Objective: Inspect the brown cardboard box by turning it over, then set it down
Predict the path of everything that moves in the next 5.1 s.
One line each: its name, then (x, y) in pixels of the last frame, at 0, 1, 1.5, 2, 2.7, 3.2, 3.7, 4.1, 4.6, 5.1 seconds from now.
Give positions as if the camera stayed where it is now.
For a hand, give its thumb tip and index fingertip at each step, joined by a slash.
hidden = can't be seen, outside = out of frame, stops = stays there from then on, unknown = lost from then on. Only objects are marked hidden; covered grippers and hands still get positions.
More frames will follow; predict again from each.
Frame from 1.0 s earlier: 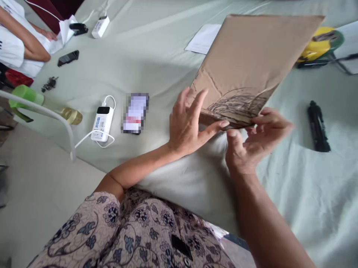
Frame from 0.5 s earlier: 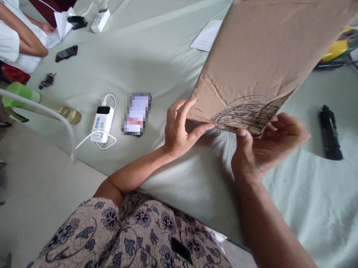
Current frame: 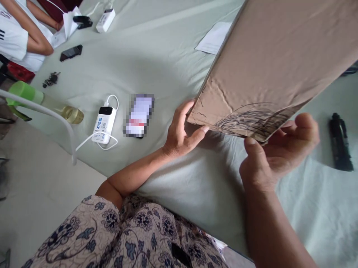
brown cardboard box with scribbled corner: (274, 67) (293, 85) (258, 117) (257, 123) (242, 114) (249, 100) (240, 99) (236, 95) (223, 88) (221, 89)
left hand: (206, 123)/(195, 98) (190, 121)/(196, 107) (184, 107)/(194, 105) (192, 110)/(181, 96) (247, 200)/(248, 167) (210, 128)/(211, 118) (209, 126)/(205, 122) (198, 117)/(183, 92) (195, 112)/(178, 109) (197, 113)/(180, 106)

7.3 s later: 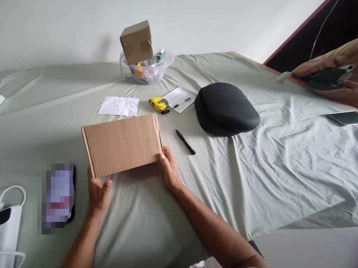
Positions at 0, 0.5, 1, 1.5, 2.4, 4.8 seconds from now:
brown cardboard box with scribbled corner: (123, 145) (125, 140) (128, 156) (131, 152) (131, 143) (138, 145)
right hand: (160, 153)/(154, 149) (157, 152)/(152, 149) (153, 173)/(153, 146) (161, 159)/(152, 149) (150, 165)/(154, 148) (171, 156)/(163, 149)

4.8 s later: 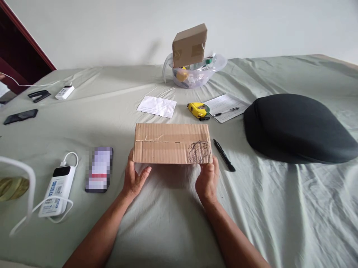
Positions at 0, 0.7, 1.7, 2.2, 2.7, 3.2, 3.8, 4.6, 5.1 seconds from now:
brown cardboard box with scribbled corner: (172, 144) (166, 147) (165, 148) (162, 149) (161, 148) (150, 137) (163, 138) (173, 139) (183, 144)
left hand: (148, 167)/(137, 148) (147, 169)/(140, 154) (152, 168)/(149, 157) (170, 189)/(163, 166) (167, 184)/(161, 170) (148, 171)/(138, 156) (153, 167)/(136, 148) (151, 170)/(139, 148) (173, 192)/(138, 152)
right hand: (207, 164)/(197, 154) (185, 169)/(204, 154) (192, 167)/(196, 156) (174, 187)/(168, 181) (187, 168)/(197, 153) (182, 162)/(180, 153) (175, 165)/(184, 150) (178, 177)/(185, 165) (171, 184)/(167, 180)

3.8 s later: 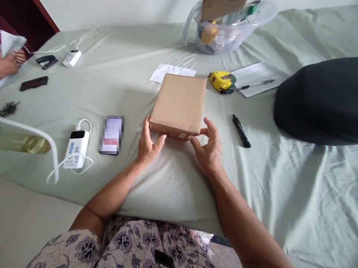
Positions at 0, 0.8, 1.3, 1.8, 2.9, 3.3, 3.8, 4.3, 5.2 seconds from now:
brown cardboard box with scribbled corner: (178, 106) (191, 105) (203, 108) (204, 119) (184, 121) (189, 115) (188, 111) (186, 108) (185, 109)
left hand: (165, 135)/(148, 116) (163, 137)/(151, 116) (183, 157)/(151, 119) (181, 151)/(153, 121) (142, 125)/(142, 121) (151, 127)/(147, 117) (166, 138)/(145, 116) (154, 130)/(145, 115) (161, 132)/(142, 116)
right hand: (187, 136)/(199, 120) (190, 144)/(200, 133) (182, 150)/(181, 143) (182, 151)/(181, 149) (213, 133)/(209, 123) (204, 135)/(212, 117) (193, 138)/(214, 117) (225, 132)/(211, 122) (190, 136)/(211, 121)

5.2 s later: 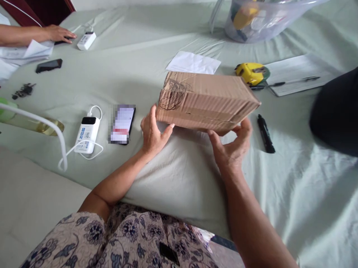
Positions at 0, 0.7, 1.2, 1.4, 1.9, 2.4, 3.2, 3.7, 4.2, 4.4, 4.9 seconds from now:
brown cardboard box with scribbled corner: (206, 102) (214, 105) (216, 99) (211, 97) (222, 96) (206, 110) (203, 111) (202, 105) (209, 103) (212, 106) (213, 108)
left hand: (175, 126)/(156, 107) (175, 126)/(156, 106) (165, 122)/(160, 108) (169, 125)/(159, 108) (172, 127)/(161, 107) (173, 129)/(159, 106) (172, 127)/(168, 112) (173, 125)/(160, 110) (170, 124)/(158, 106) (174, 128)/(156, 104) (182, 136)/(152, 108)

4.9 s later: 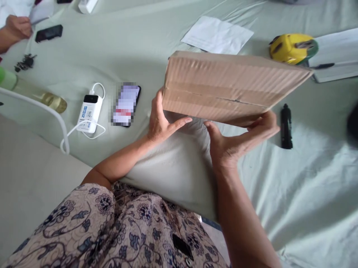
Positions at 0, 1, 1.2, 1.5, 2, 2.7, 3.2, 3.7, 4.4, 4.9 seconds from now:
brown cardboard box with scribbled corner: (232, 88) (227, 100) (223, 89) (221, 84) (219, 84) (221, 89) (217, 90) (232, 82) (227, 88) (228, 90)
black marker pen: (286, 127) (286, 127) (286, 127) (286, 127) (286, 127) (286, 127) (286, 127) (286, 127) (281, 117) (343, 116)
left hand: (188, 121)/(158, 86) (172, 106)/(172, 92) (173, 102)/(170, 95) (172, 102)/(168, 101) (166, 97)/(162, 102) (177, 102)/(166, 94) (173, 100)/(172, 91) unknown
right hand: (205, 123)/(259, 108) (278, 126)/(288, 116) (244, 119)/(248, 117) (227, 124)/(233, 120) (231, 117)/(237, 120) (250, 117)/(244, 122) (237, 119)/(240, 116) (252, 116)/(246, 116) (266, 130)/(263, 121) (251, 125)/(314, 107)

